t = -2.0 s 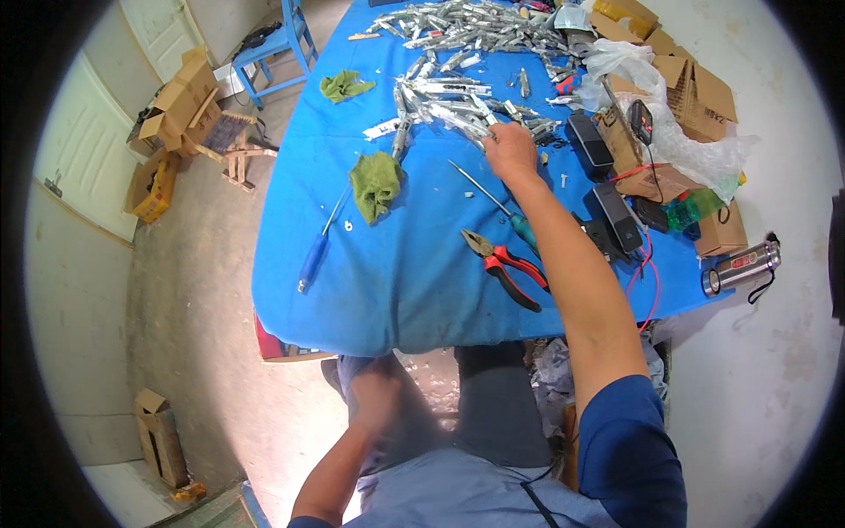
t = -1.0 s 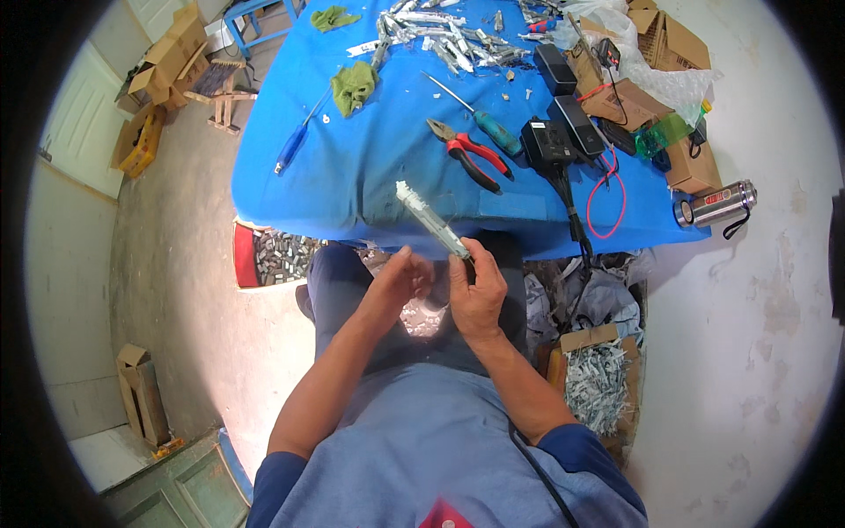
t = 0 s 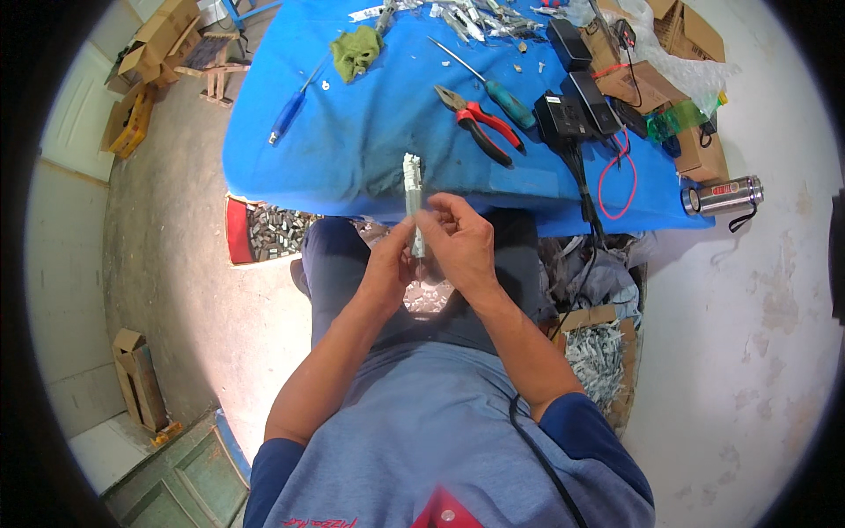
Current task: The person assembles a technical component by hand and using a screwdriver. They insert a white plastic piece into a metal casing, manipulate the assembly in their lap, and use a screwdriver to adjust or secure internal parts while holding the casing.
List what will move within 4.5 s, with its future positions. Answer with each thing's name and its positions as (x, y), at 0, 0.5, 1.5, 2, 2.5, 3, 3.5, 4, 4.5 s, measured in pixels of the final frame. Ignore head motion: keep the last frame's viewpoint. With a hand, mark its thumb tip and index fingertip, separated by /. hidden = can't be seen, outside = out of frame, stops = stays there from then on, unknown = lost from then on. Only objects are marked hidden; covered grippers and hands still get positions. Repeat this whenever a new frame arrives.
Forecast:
metal and white plastic component: (415, 206) (406, 202) (422, 207) (412, 203) (412, 212) (418, 226) (434, 231) (437, 250) (421, 241)
thin translucent strip: hidden hidden hidden hidden hidden hidden hidden (451, 238) (452, 265)
left hand: (406, 220)/(425, 234) (398, 222)/(418, 235) (421, 235)/(425, 257) (407, 230)/(409, 255) (421, 237)/(414, 253) (425, 254)/(424, 260) (427, 250)/(430, 278) (442, 268)/(441, 272) (414, 250)/(433, 279)
right hand: (422, 214)/(430, 207) (422, 216)/(416, 225) (438, 208)/(431, 225) (472, 221)/(476, 238) (421, 191)/(433, 190) (434, 210)/(438, 212) (455, 223)/(457, 223) (462, 247)/(462, 246) (478, 262)/(477, 261)

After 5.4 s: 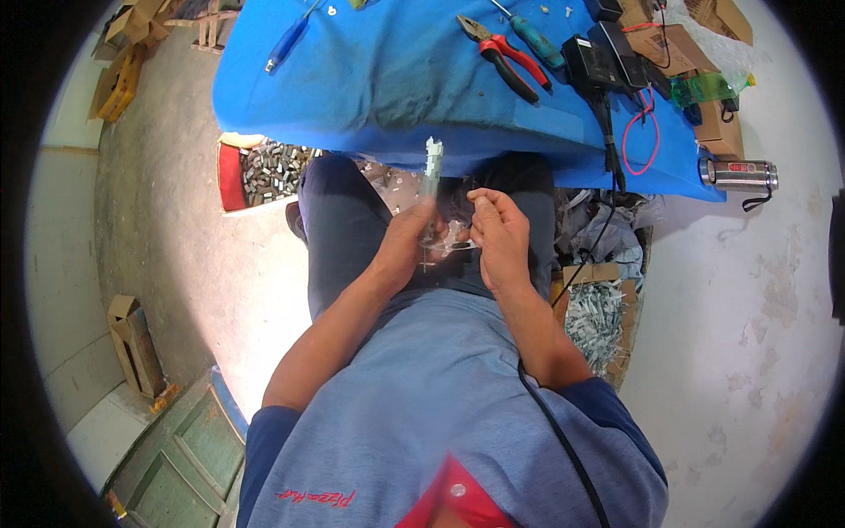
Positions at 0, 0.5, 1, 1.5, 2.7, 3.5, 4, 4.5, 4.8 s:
metal and white plastic component: (430, 185) (386, 171) (439, 208) (438, 216) (472, 265) (455, 276) (457, 276) (456, 275) (446, 271)
thin translucent strip: (456, 242) (492, 284) hidden hidden hidden hidden hidden hidden hidden
left hand: (423, 198)/(437, 226) (380, 173)/(396, 202) (422, 209)/(430, 243) (422, 217)/(430, 254) (466, 279)/(448, 273) (459, 283)/(448, 272) (456, 281)/(448, 275) (454, 278)/(444, 273) (445, 275)/(438, 267)
right hand: (481, 199)/(469, 198) (490, 221)/(484, 222) (671, 310)/(679, 314) (613, 229)/(617, 222) (500, 271)/(499, 257) (459, 284)/(459, 258) (461, 245)/(461, 265) (467, 244)/(455, 257) (464, 238)/(448, 252)

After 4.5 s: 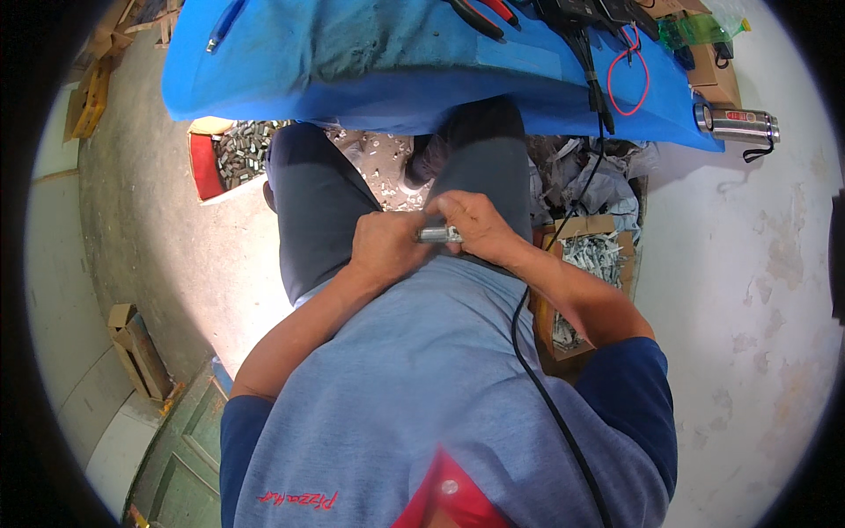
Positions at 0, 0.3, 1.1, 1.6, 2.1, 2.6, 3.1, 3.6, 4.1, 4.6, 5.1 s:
metal and white plastic component: (432, 235) (420, 231) (400, 212) (400, 209) (405, 210) (412, 211) (402, 209) (400, 204) (403, 203) (385, 199) (406, 208)
white plastic end piece: hidden hidden (436, 201) (431, 202) (427, 202) (440, 208) (421, 203) (433, 200) (486, 206) (535, 213) hidden
left hand: (431, 238)/(419, 234) (420, 236)/(413, 228) (419, 216)/(418, 222) (425, 211)/(420, 223) (428, 214)/(426, 224) (434, 218)/(436, 222) (425, 216)/(416, 228) (421, 211)/(419, 219) (424, 208)/(417, 220) (408, 205)/(395, 217) (428, 215)/(424, 223)
right hand: (440, 200)/(430, 216) (434, 193)/(420, 211) (425, 197)/(423, 196) (418, 193)/(414, 190) (426, 188)/(422, 202) (409, 180)/(428, 216) (411, 171)/(398, 201) (421, 176)/(421, 191) (414, 183)/(418, 192) (520, 205)/(539, 187) (582, 228)/(580, 222)

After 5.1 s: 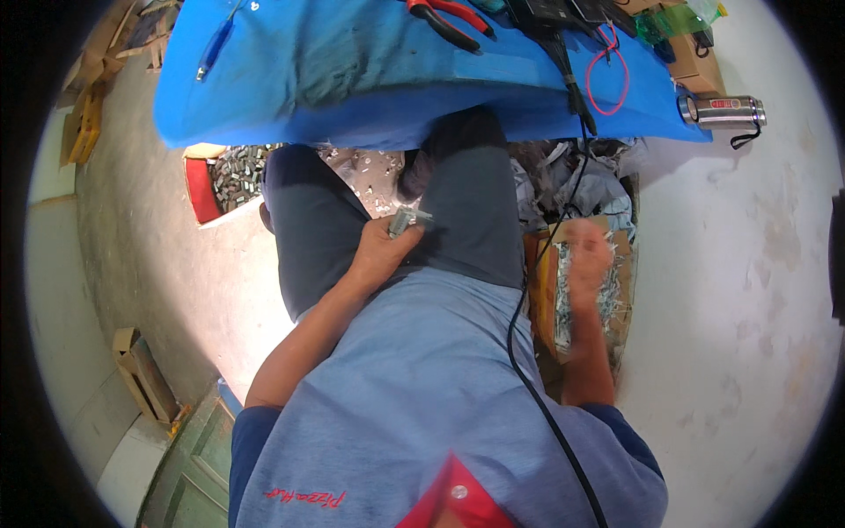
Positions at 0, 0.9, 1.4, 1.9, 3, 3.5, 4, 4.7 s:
metal and white plastic component: (399, 223) (406, 217) (407, 211) (405, 211) (410, 218) (410, 219) (407, 219) (343, 114)
teal-handled screwdriver: (486, 4) (486, 4) (486, 4) (486, 4) (486, 4) (486, 4) (486, 4) outside
left hand: (421, 228)/(418, 236) (418, 231)/(423, 232) (418, 228)/(425, 231) (417, 227)/(420, 231) (419, 234)/(415, 235) (423, 235)/(418, 234) (418, 232)/(411, 234) (364, 126)/(359, 141)
right hand: (574, 230)/(572, 225) (430, 200)/(416, 194) (430, 190)/(415, 183) (425, 188)/(408, 181) (428, 199)/(418, 190) (427, 193)/(417, 188) (495, 90)/(497, 78) outside

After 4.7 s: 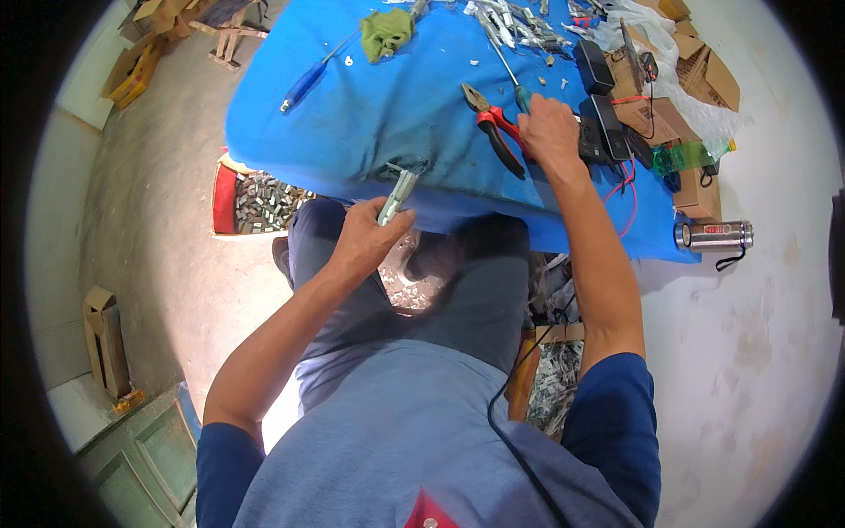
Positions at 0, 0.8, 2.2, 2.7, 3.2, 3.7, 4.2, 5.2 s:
metal and white plastic component: (397, 197) (407, 191) (407, 189) (407, 189) (408, 191) (406, 191) (411, 193) (423, 193)
teal-handled screwdriver: (519, 88) (532, 239) (511, 247) (517, 231) (530, 219) (528, 220) (521, 250) (529, 268)
right hand: (526, 114)/(540, 108) (539, 276)/(544, 244) (533, 289)/(528, 258) (548, 268)/(538, 242) (562, 246)/(547, 224) (561, 248)/(548, 228) (550, 275)/(540, 255) (549, 299)/(545, 271)

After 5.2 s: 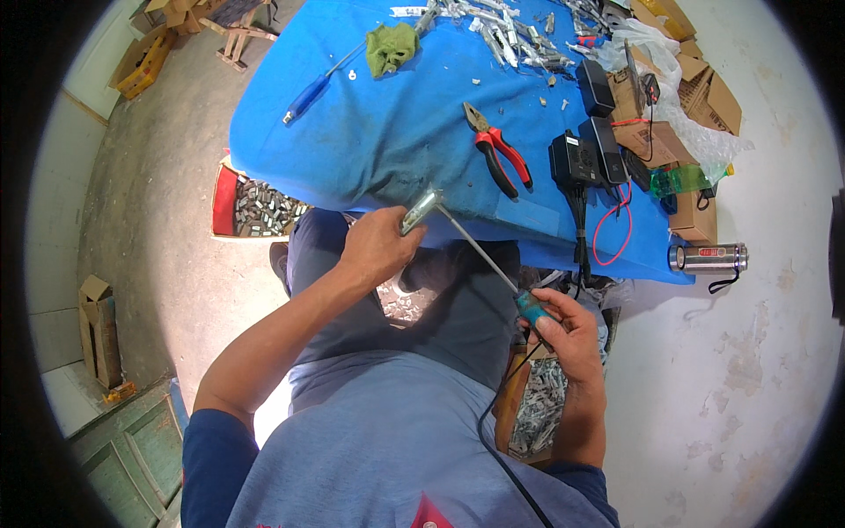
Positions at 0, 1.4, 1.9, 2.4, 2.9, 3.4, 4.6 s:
metal and white plastic component: (420, 211) (422, 214) (418, 216) (426, 211) (427, 223) (433, 234) (408, 192)
teal-handled screwdriver: (518, 293) (516, 296) (513, 298) (512, 297) (526, 252) (491, 210) (393, 153)
left hand: (424, 228)/(401, 235) (431, 234)/(413, 243) (423, 237)/(410, 250) (425, 234)/(408, 238) (428, 244)/(413, 247) (438, 260)/(426, 260) (412, 190)/(405, 215)
right hand: (538, 322)/(536, 293) (536, 320)/(532, 296) (532, 321)/(527, 298) (527, 321)/(524, 298) (505, 285)/(511, 270) (445, 231)/(460, 221) (434, 199)/(420, 184)

